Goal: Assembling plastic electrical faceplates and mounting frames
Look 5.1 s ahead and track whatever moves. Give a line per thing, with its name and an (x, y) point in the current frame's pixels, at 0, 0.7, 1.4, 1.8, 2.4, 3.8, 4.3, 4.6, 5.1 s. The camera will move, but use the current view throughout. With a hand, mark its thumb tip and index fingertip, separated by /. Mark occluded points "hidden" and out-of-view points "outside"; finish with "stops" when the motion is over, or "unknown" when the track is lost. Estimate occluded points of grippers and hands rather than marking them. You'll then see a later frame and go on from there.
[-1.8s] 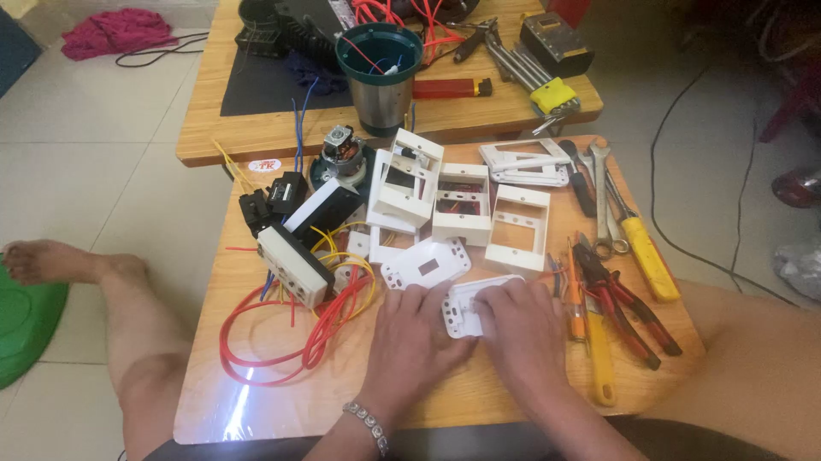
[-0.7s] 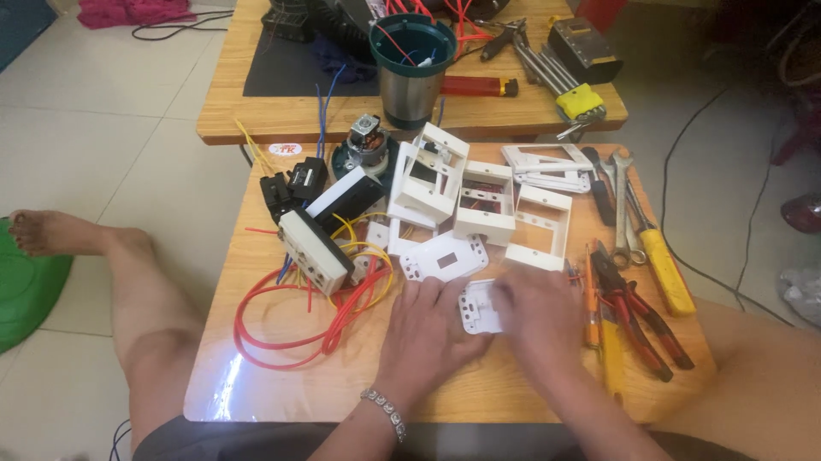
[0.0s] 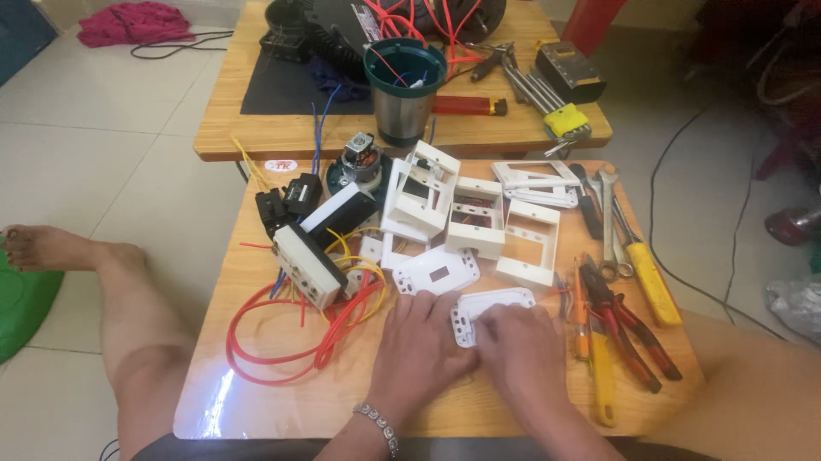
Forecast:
white plastic faceplate: (493, 316) (494, 315) (493, 314) (474, 291) (483, 310) (486, 325) (492, 324) (489, 324) (483, 320)
small white wipe: hidden hidden hidden (534, 287) (524, 289) (518, 323) hidden hidden hidden
left hand: (474, 352)/(454, 294) (479, 351)/(454, 294) (479, 350)/(455, 296) (457, 332)/(441, 266) (465, 350)/(451, 288) (478, 350)/(458, 293) (480, 353)/(467, 292) (482, 353)/(469, 290) (481, 350)/(457, 296)
right hand: (479, 328)/(484, 338) (479, 327)/(481, 335) (481, 326)/(480, 335) (543, 293)/(538, 295) (532, 300)/(528, 291) (521, 334)/(519, 330) (527, 317)/(527, 308) (523, 318)/(517, 305) (477, 305)/(474, 316)

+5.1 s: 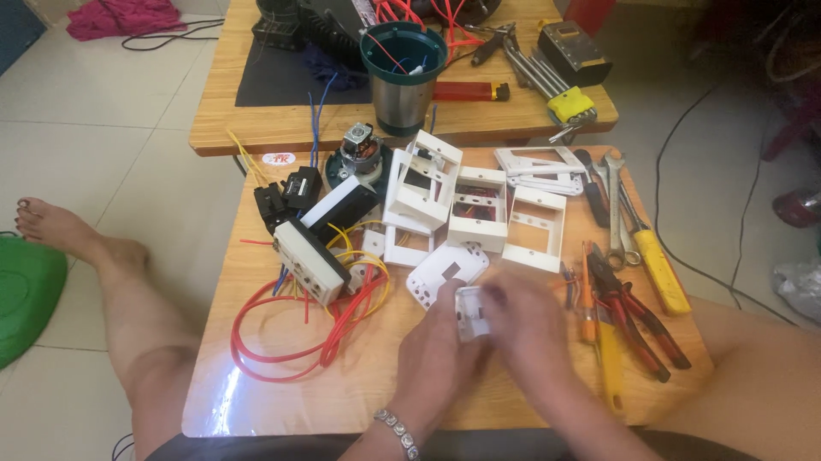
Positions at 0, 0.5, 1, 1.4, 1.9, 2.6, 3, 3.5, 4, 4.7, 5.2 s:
white plastic faceplate: (489, 311) (488, 310) (489, 310) (487, 311) (489, 312) (488, 315) (491, 330) (503, 327) (500, 318) (491, 311) (494, 309)
small white wipe: hidden hidden hidden hidden hidden (519, 306) (522, 314) (522, 289) (499, 262) hidden hidden
left hand: (488, 341)/(462, 287) (487, 338)/(458, 283) (488, 341)/(456, 283) (496, 340)/(461, 290) (469, 328)/(466, 285) (472, 329)/(464, 290) (492, 328)/(467, 312) (492, 342)/(486, 300) (485, 305)/(494, 295) (470, 290)/(493, 289) (475, 289)/(499, 280)
right hand: (483, 296)/(480, 306) (493, 296)/(494, 290) (506, 293)/(509, 293) (503, 294)/(499, 289) (519, 289)/(515, 282) (526, 316)/(523, 313) (529, 330)/(528, 322) (531, 305)/(534, 293) (512, 275)/(510, 264) (497, 286)/(493, 269) (503, 283)/(498, 267)

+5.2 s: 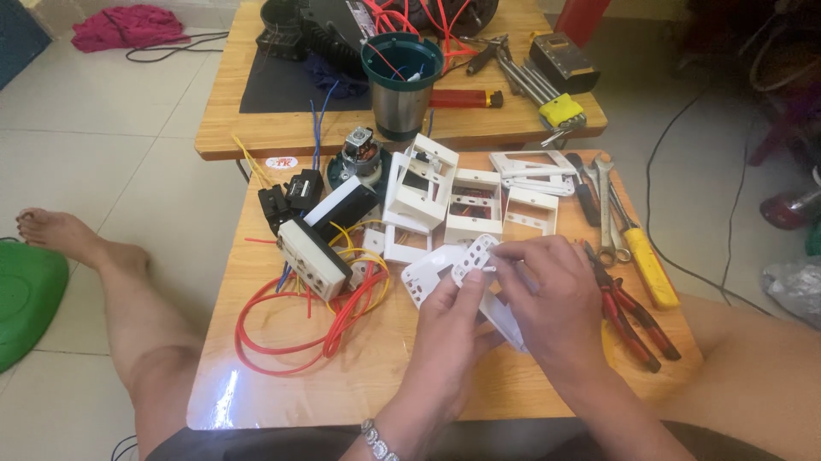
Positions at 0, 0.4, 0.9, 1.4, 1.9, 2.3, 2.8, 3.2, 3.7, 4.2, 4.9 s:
white plastic faceplate: (493, 295) (495, 291) (491, 263) (492, 279) (494, 289) (494, 291) (493, 280) (490, 270) (491, 268) (496, 271) (490, 274)
left hand: (475, 275)/(498, 268) (476, 272)/(500, 273) (490, 281)/(493, 242) (478, 270)/(495, 260) (479, 264)/(500, 273) (479, 269)/(499, 275) (487, 275)/(495, 253) (489, 276)/(487, 241) (490, 272)/(492, 236) (494, 270)/(494, 236) (482, 275)/(490, 248)
right hand: (501, 270)/(497, 256) (505, 264)/(506, 247) (516, 243)/(506, 248) (502, 258)/(496, 239) (508, 259)/(504, 240) (507, 261)/(499, 238) (504, 251)/(505, 234) (513, 239)/(503, 236) (509, 238)/(508, 227) (516, 247)/(515, 232) (499, 249)/(500, 238)

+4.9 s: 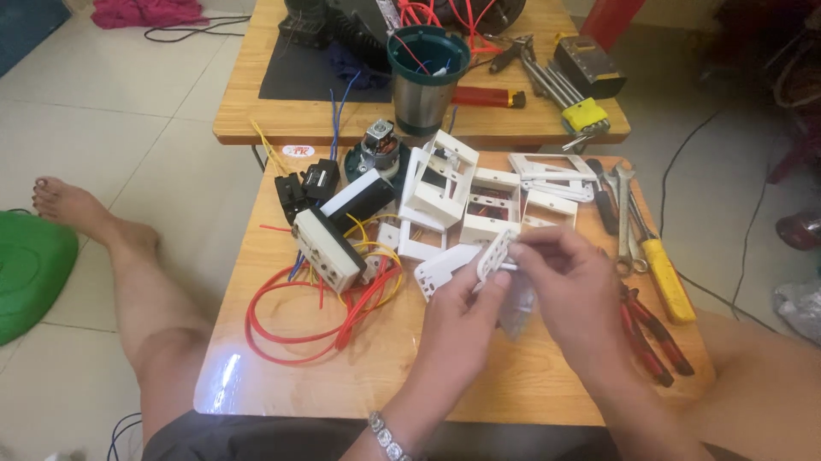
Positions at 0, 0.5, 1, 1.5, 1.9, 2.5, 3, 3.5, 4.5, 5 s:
white plastic faceplate: (505, 280) (500, 284) (503, 263) (505, 281) (508, 289) (501, 288) (500, 295) (500, 283) (495, 275) (493, 278)
left hand: (499, 282)/(506, 254) (495, 276)/(506, 263) (502, 283)/(510, 240) (500, 276)/(510, 255) (499, 285)/(509, 262) (472, 270)/(500, 265) (484, 273)/(511, 277) (483, 265)/(510, 272) (473, 259)/(506, 258) (464, 259)/(498, 259)
right hand: (515, 256)/(516, 244) (514, 264)/(510, 245) (525, 250)/(514, 256) (521, 260)/(516, 246) (524, 275)/(517, 255) (527, 265)/(523, 247) (512, 265)/(506, 251) (516, 264)/(514, 247) (505, 272)/(502, 256) (499, 270)/(495, 254)

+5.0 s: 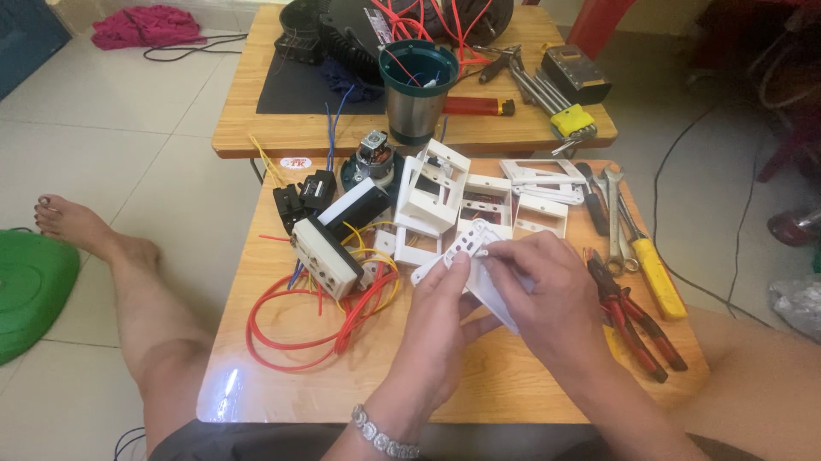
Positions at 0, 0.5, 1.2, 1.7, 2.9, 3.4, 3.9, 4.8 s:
white plastic faceplate: (486, 274) (497, 273) (498, 264) (495, 264) (499, 266) (507, 260) (505, 259) (514, 268)
left hand: (457, 256)/(491, 256) (472, 261)/(508, 265) (471, 254)/(507, 258) (469, 256)/(503, 258) (472, 272)/(478, 244) (477, 269)/(488, 245) (473, 263)/(479, 237) (484, 276)/(493, 245)
right hand: (493, 266)/(489, 251) (516, 250)/(521, 252) (519, 251)/(527, 251) (514, 254)/(520, 257) (507, 264)/(516, 242) (515, 256)/(512, 236) (492, 265)/(489, 256) (518, 243)/(519, 235)

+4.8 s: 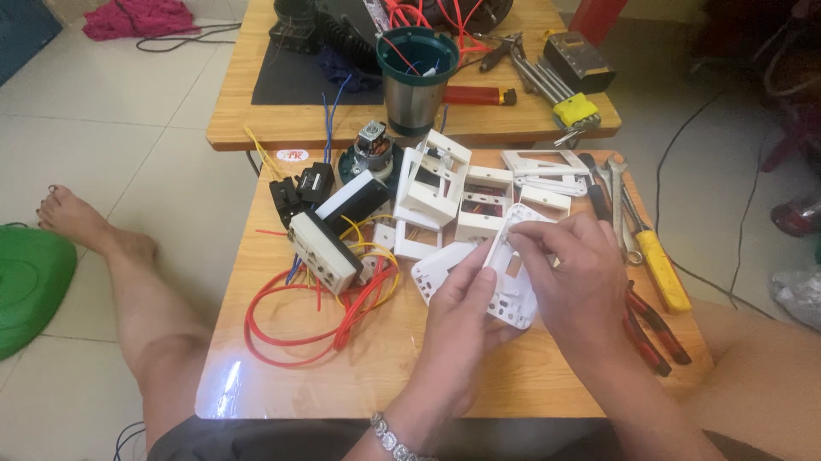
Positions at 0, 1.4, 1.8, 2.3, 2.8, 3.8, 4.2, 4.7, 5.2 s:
white plastic faceplate: (517, 265) (505, 236) (502, 250) (497, 252) (495, 255) (493, 290) (453, 260) (473, 262) (471, 253)
small white wipe: hidden hidden (505, 207) (494, 215) (491, 228) (492, 243) (501, 239) (482, 236) (489, 233)
left hand: (486, 274)/(495, 242) (494, 262)/(497, 216) (476, 253)/(481, 209) (479, 252)/(482, 214) (475, 263)/(477, 224) (470, 277)/(474, 253) (426, 253)/(437, 227) (454, 256)/(449, 227) (448, 251)/(446, 222)
right hand: (521, 239)/(522, 231) (516, 221)/(515, 213) (515, 208)/(509, 207) (502, 232)/(502, 208) (497, 233)/(494, 233) (504, 246)/(497, 237) (518, 245)/(510, 235) (489, 252)/(491, 236) (493, 249)/(496, 252)

